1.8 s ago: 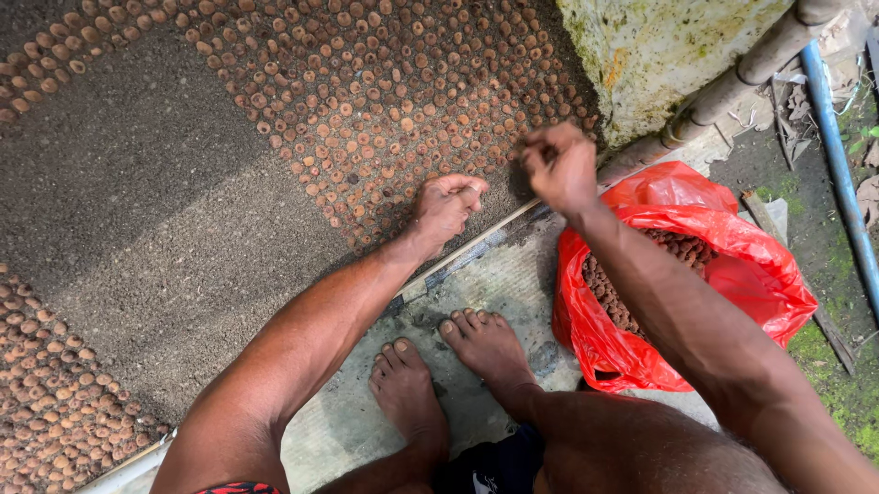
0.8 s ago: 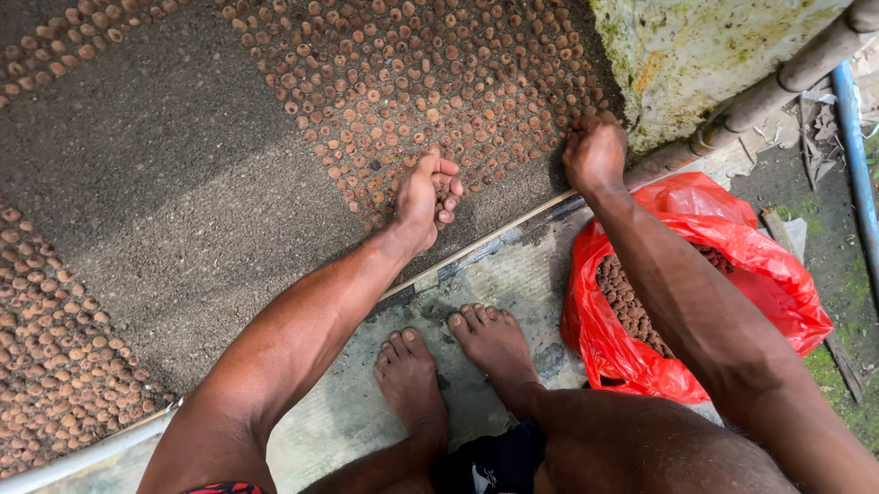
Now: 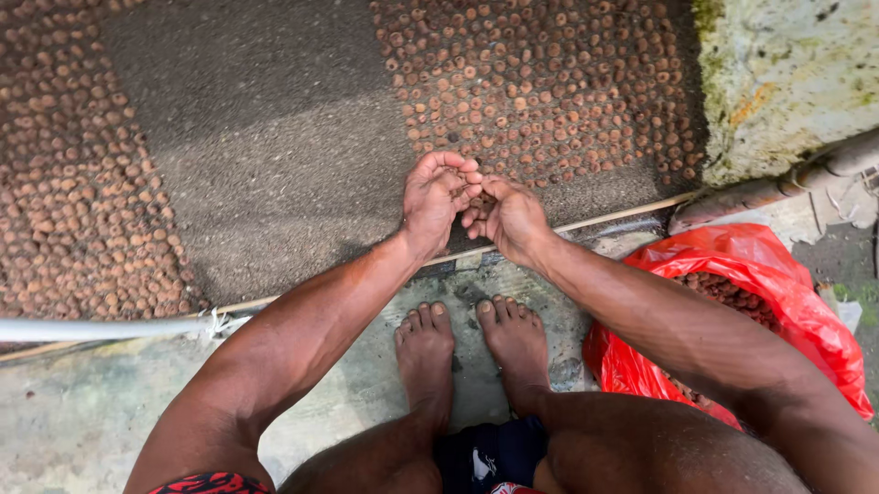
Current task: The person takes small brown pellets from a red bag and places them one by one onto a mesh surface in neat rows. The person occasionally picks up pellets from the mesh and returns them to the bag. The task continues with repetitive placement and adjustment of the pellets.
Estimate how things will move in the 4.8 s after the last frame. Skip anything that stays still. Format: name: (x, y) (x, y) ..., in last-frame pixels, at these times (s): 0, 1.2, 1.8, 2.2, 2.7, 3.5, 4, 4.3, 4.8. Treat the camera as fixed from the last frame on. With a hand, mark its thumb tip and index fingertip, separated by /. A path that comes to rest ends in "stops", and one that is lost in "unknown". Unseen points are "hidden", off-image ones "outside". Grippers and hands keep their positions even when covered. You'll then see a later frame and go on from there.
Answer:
handful of brown pellets: (481, 203) (431, 238) (430, 225) (429, 228) (430, 227) (432, 226) (433, 221) (440, 220) hidden
left hand: (461, 174)/(460, 163) (440, 228)/(441, 238) (439, 227)/(437, 221) (441, 231)/(446, 221) (444, 239)/(445, 223) (440, 220)/(445, 223) (443, 220)/(449, 220) (462, 225)/(457, 222) (451, 212)/(460, 216)
right hand: (488, 182)/(472, 190) (459, 235)/(452, 219) (452, 230)/(451, 214) (457, 228)/(461, 217) (457, 229)/(453, 218) (468, 224)/(463, 210) (481, 220)/(480, 215) (475, 218)/(474, 211) (488, 216)/(490, 207)

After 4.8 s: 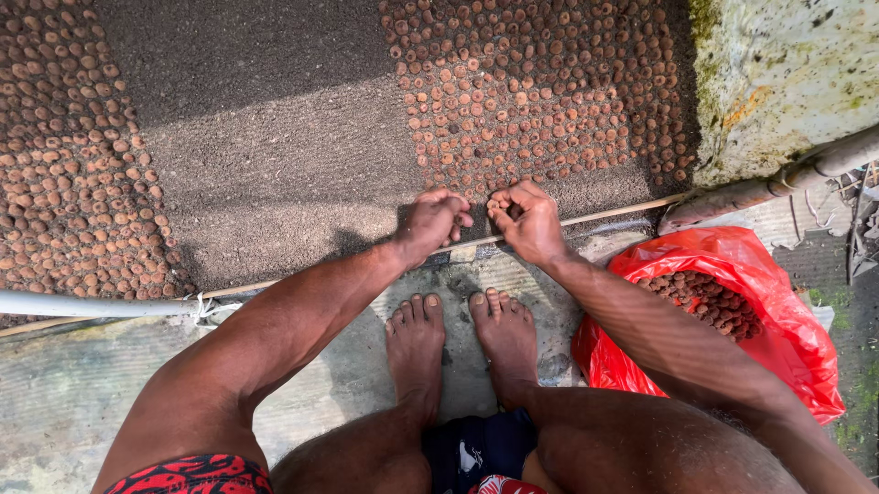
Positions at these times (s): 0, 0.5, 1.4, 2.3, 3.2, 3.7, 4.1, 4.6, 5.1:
handful of brown pellets: hidden hidden (456, 198) (457, 186) (480, 207) (473, 197) (469, 188) (473, 188) (481, 194)
left hand: (457, 203)/(465, 208) (467, 212)/(465, 201) (472, 190)/(475, 200) (480, 179)/(473, 182) (502, 213)/(495, 210) (481, 195)/(490, 190) (495, 184)/(487, 189) (498, 190)/(491, 186) (506, 203)/(503, 193)
right hand: (494, 208)/(496, 200) (496, 208)/(499, 202) (505, 205)/(510, 198) (512, 207)/(511, 193) (497, 229)/(501, 220) (521, 198)/(526, 187) (511, 216)/(505, 219) (520, 207)/(520, 208) (530, 195)/(533, 188)

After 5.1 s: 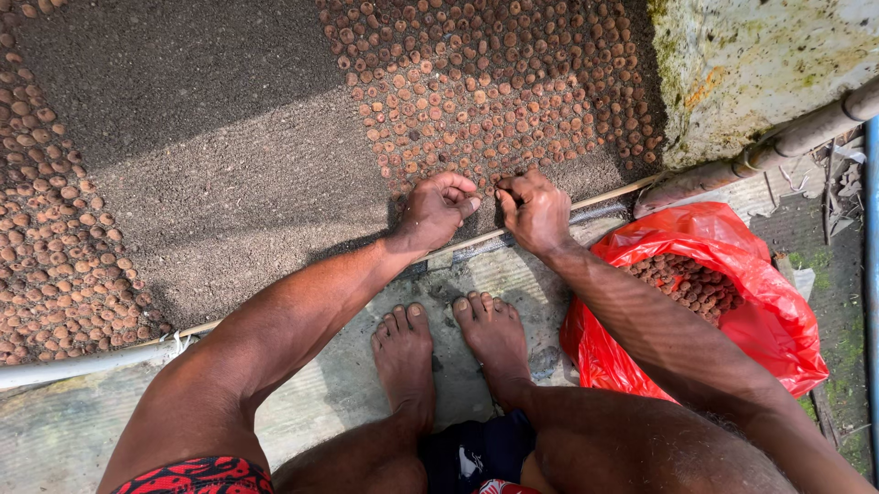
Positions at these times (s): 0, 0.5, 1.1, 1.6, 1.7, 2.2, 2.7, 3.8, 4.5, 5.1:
handful of brown pellets: (452, 196) (468, 204) hidden hidden hidden (484, 203) hidden hidden hidden hidden
handful of brown pellets: hidden hidden hidden hidden hidden hidden hidden hidden (672, 314) (710, 299)
small brown pellet: hidden (497, 212) (517, 191) hidden hidden hidden hidden hidden hidden hidden
small brown pellet: hidden hidden hidden (510, 204) (534, 191) (535, 186) hidden hidden hidden hidden
left hand: (477, 202)/(473, 193) (496, 209)/(491, 205) (479, 197)/(488, 191) (489, 199)/(500, 187) (488, 201)/(493, 188) (511, 204)/(505, 206) (512, 207)/(516, 195) (562, 228)/(563, 225) (643, 296)/(645, 295) (604, 198)/(609, 227)
right hand: (500, 192)/(503, 184) (494, 222)/(495, 208) (519, 191)/(521, 183) (513, 208)/(515, 205) (537, 188)/(545, 184) (536, 196)/(540, 182) (543, 198)/(541, 198) (633, 245)/(632, 247) (650, 315)/(668, 289) (725, 270)/(723, 258)

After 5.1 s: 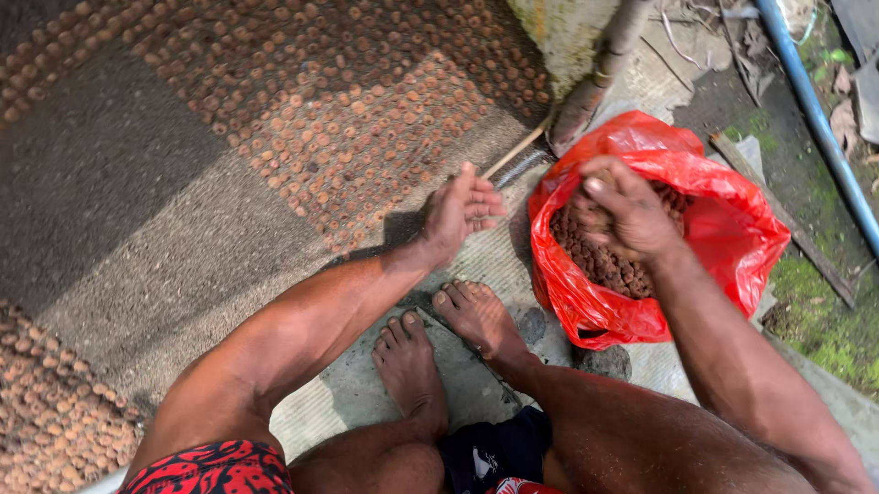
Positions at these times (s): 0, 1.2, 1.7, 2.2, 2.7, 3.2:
handful of brown pellets: (593, 217) hidden (371, 211) (394, 213) stops
small brown pellet: hidden hidden (459, 158) (448, 146) (437, 152) (438, 160)
left hand: (465, 167)/(490, 188) (379, 174)/(394, 181) (370, 177)/(378, 191) (402, 184)/(403, 194) stops
right hand: (593, 185)/(587, 174) (359, 181)/(353, 170) (466, 144)/(453, 139) (450, 155)/(451, 138) (438, 160)/(444, 152) (444, 168)/(453, 147)

